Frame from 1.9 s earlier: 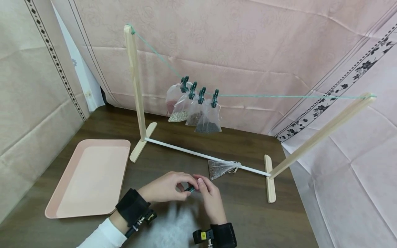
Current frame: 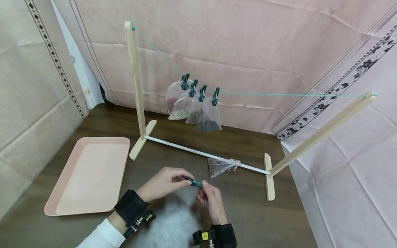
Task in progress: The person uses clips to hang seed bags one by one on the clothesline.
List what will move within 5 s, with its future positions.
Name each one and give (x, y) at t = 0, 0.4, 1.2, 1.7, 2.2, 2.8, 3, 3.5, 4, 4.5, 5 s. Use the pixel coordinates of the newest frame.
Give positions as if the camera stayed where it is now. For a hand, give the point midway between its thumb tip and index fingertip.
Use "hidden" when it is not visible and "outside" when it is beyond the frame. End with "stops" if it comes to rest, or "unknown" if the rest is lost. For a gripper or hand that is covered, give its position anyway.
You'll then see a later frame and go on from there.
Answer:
dark green clip: (195, 183) (196, 182) (194, 185) (193, 186) (193, 186) (191, 185) (191, 185) (193, 185) (207, 184) (221, 186) (233, 191)
mesh bag of brown seeds: (220, 167) (220, 167) (220, 167) (220, 167) (220, 167) (220, 167) (220, 167) (220, 167) (220, 167) (220, 167) (229, 164)
left hand: (191, 182) (189, 180) (186, 184) (185, 184) (185, 184) (184, 183) (184, 183) (186, 183) (197, 168) (215, 164) (230, 167)
right hand: (201, 190) (202, 189) (201, 191) (200, 191) (198, 190) (195, 190) (195, 190) (196, 193) (210, 193) (223, 194) (235, 200)

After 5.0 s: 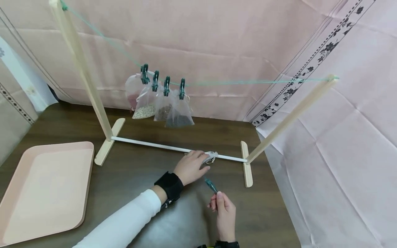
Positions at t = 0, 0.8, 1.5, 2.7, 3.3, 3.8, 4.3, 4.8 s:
dark green clip: (212, 186) (220, 189) (217, 189) (226, 148) (229, 124) (234, 103) (222, 93) (215, 89)
mesh bag of brown seeds: (207, 158) (200, 159) (197, 165) (197, 160) (202, 144) (206, 127) (199, 115) (199, 114)
left hand: (208, 162) (210, 159) (209, 168) (201, 150) (206, 124) (211, 102) (204, 90) (203, 88)
right hand: (214, 196) (222, 199) (220, 199) (231, 157) (239, 133) (245, 112) (233, 99) (227, 93)

